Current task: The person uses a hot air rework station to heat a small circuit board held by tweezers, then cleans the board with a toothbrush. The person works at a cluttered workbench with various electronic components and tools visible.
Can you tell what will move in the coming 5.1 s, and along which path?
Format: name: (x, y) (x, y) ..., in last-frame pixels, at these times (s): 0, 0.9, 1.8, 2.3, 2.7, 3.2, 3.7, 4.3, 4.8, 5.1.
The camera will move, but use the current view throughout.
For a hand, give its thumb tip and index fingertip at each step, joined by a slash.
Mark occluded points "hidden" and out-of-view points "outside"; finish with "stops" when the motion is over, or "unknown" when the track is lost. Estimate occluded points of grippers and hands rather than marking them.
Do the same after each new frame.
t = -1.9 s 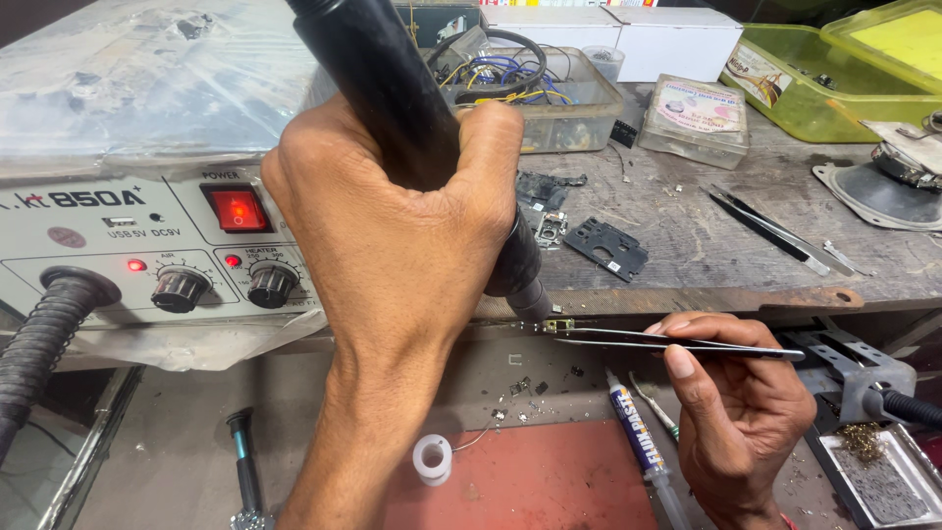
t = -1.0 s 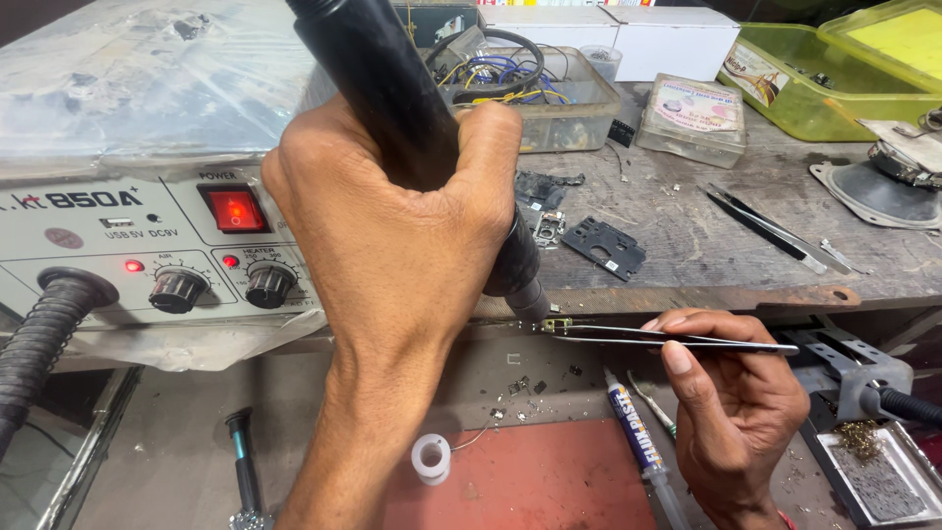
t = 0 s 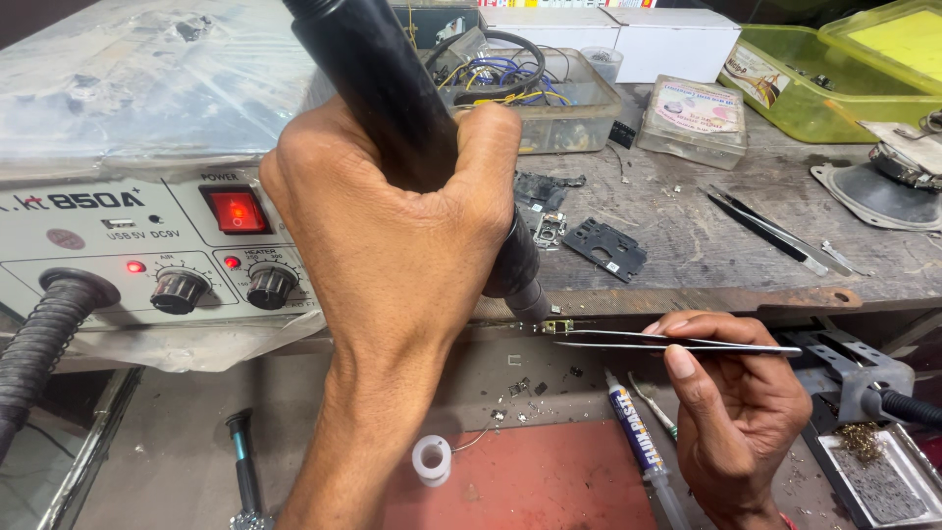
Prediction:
black hot air gun handpiece: (412, 134) (413, 134) (416, 134) (411, 132) (405, 129) (397, 124) (385, 113) (303, 78) (80, 31) outside
left hand: (474, 102)/(446, 178) (476, 106)/(448, 185) (481, 103)/(458, 178) (475, 107)/(454, 177) (470, 106)/(451, 188) (464, 94)/(447, 166) (454, 87)/(441, 172) (386, 46)/(359, 129) unknown
right hand: (681, 356)/(680, 337) (680, 356)/(681, 331) (683, 355)/(685, 331) (686, 354)/(686, 336) (684, 354)/(686, 329) (686, 354)/(687, 331) (689, 354)/(692, 327) (695, 355)/(699, 326) (690, 351)/(692, 323) (687, 350)/(691, 322)

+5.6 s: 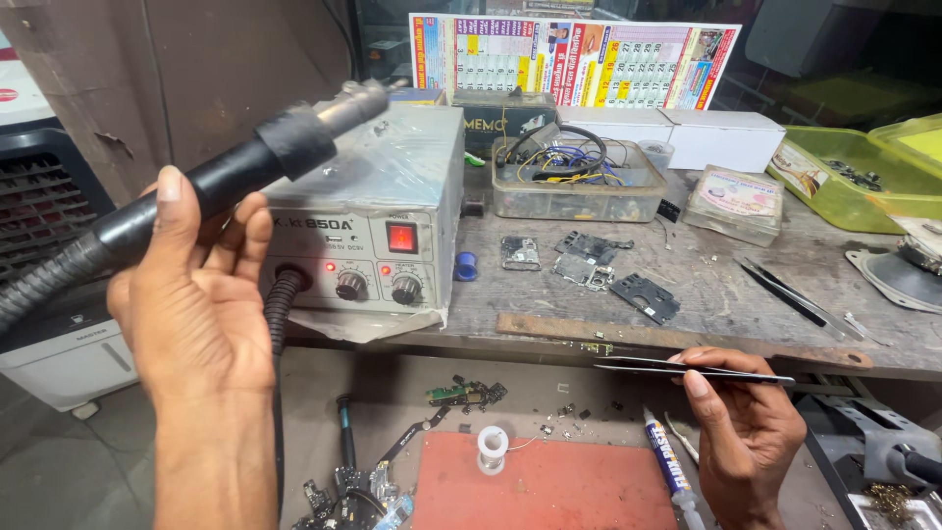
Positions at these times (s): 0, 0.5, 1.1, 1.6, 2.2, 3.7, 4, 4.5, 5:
black hot air gun handpiece: (240, 171) (194, 169) (177, 183) (187, 191) (187, 194) (197, 197) (192, 197) (194, 206) (196, 205)
black metal tweezers: (695, 371) (695, 372) (690, 375) (675, 382) (601, 374) (476, 299) (484, 302) (488, 302) (505, 294)
left hand: (169, 180)/(190, 189) (100, 220)/(120, 220) (112, 244)/(126, 229) (141, 248)/(143, 237) (148, 254)/(166, 250) (189, 232)/(186, 240) (181, 243)/(189, 250) (173, 262)/(183, 265) (238, 268)/(231, 269)
right hand: (697, 378)/(698, 358) (698, 380)/(699, 360) (692, 383)/(697, 364) (675, 390)/(680, 369) (602, 389)/(605, 363) (469, 317)/(472, 287) (475, 320)/(477, 290) (479, 317)/(481, 290) (493, 309)/(494, 285)

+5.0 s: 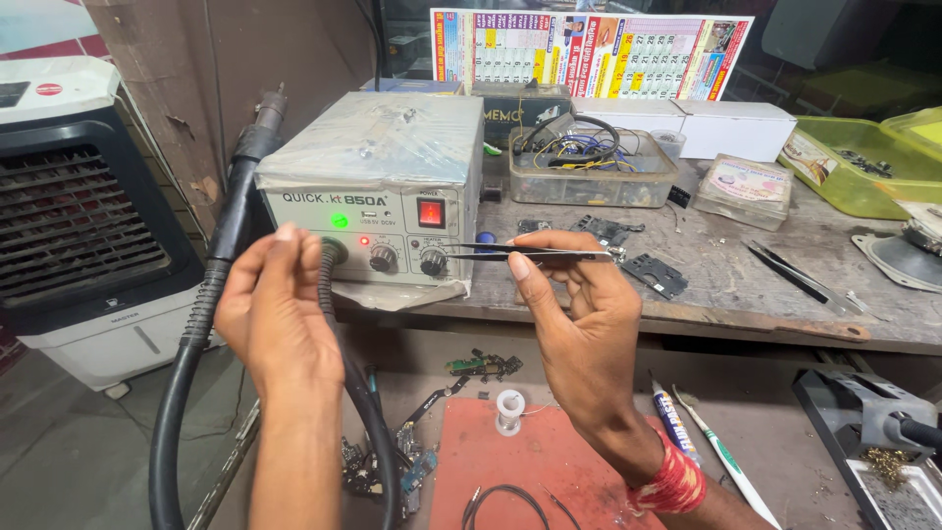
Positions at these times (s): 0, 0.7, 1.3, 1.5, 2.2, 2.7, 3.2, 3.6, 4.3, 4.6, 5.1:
black metal tweezers: (527, 253) (532, 268) (534, 272) (535, 275) (556, 274) (668, 286) (737, 310) (726, 310) (716, 321) (706, 325) (696, 334)
left hand: (288, 232)/(281, 233) (444, 231)/(442, 174) (436, 219)/(442, 175) (438, 220)/(444, 173) (436, 227)/(440, 174) (442, 253)/(437, 175) (505, 268)/(476, 200) (575, 319)/(576, 315) (569, 323)/(562, 295) (558, 315)/(563, 299) (552, 310)/(562, 274)
right hand: (516, 266)/(517, 246) (527, 275)/(526, 256) (530, 279)/(529, 260) (531, 282)/(530, 263) (551, 280)/(552, 262) (665, 294)/(664, 274) (731, 313)/(731, 295) (725, 314)/(725, 299) (718, 317)/(709, 317) (713, 319)/(704, 321) (705, 329)/(704, 331)

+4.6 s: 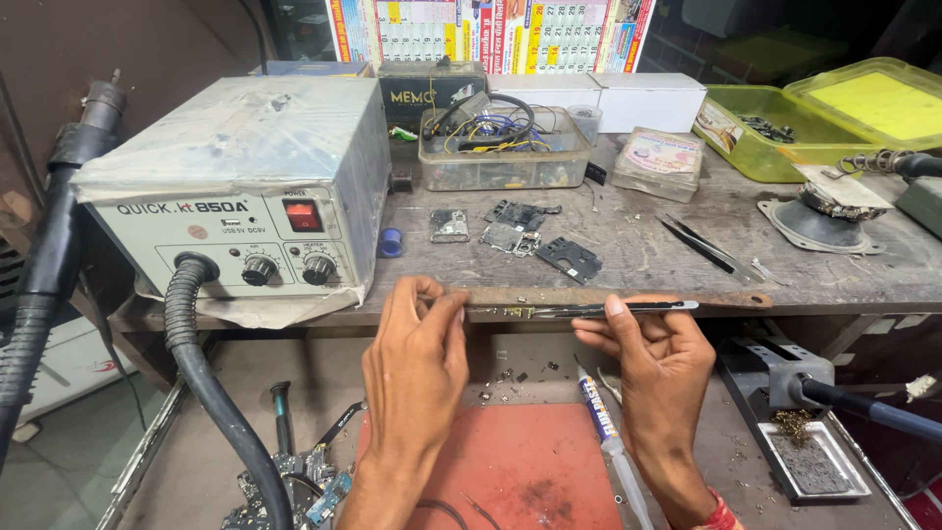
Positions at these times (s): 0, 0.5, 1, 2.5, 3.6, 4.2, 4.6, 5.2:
black metal tweezers: (611, 309) (602, 319) (604, 325) (599, 332) (590, 332) (593, 336) (597, 337) (613, 341)
left hand: (457, 315)/(461, 297) (450, 311)/(456, 270) (444, 308)/(447, 261) (443, 304)/(428, 257) (444, 304)/(428, 257) (447, 305)/(424, 253) (450, 307)/(428, 243) (449, 310)/(425, 231)
right hand: (616, 302)/(609, 305) (610, 314)/(611, 315) (610, 321)/(615, 317) (609, 329)/(615, 329) (594, 326)/(601, 327) (597, 330)/(608, 331) (602, 333)/(612, 332) (618, 335)/(631, 337)

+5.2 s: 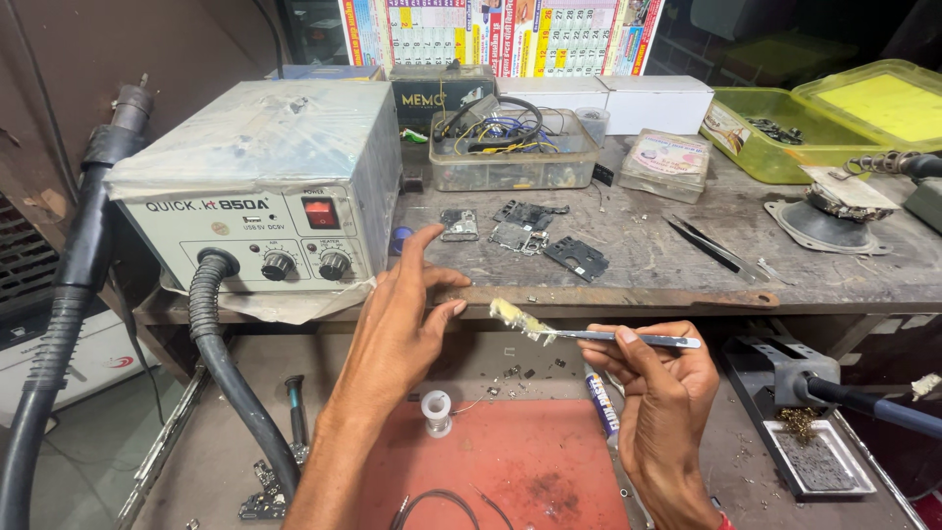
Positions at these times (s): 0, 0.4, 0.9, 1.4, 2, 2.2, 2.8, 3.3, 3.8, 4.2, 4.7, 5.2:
black metal tweezers: (623, 337) (630, 343) (629, 358) (609, 363) (619, 364) (634, 361) stops
small yellow-green circuit board: (521, 319) (528, 331) (530, 361) (519, 386) (526, 389) (537, 382) stops
left hand: (462, 305)/(440, 227) (458, 305)/(447, 240) (483, 351)/(479, 329) (491, 384)/(496, 380) (474, 391)/(494, 383) (493, 410)/(482, 375) (507, 416)/(471, 376) (511, 419)/(472, 387) (510, 422)/(473, 390) (516, 426)/(471, 398) stops
right hand: (627, 330)/(639, 333) (635, 339)/(644, 339) (647, 351)/(653, 349) (624, 353)/(632, 347) (640, 354)/(646, 342) (656, 351)/(661, 341) stops

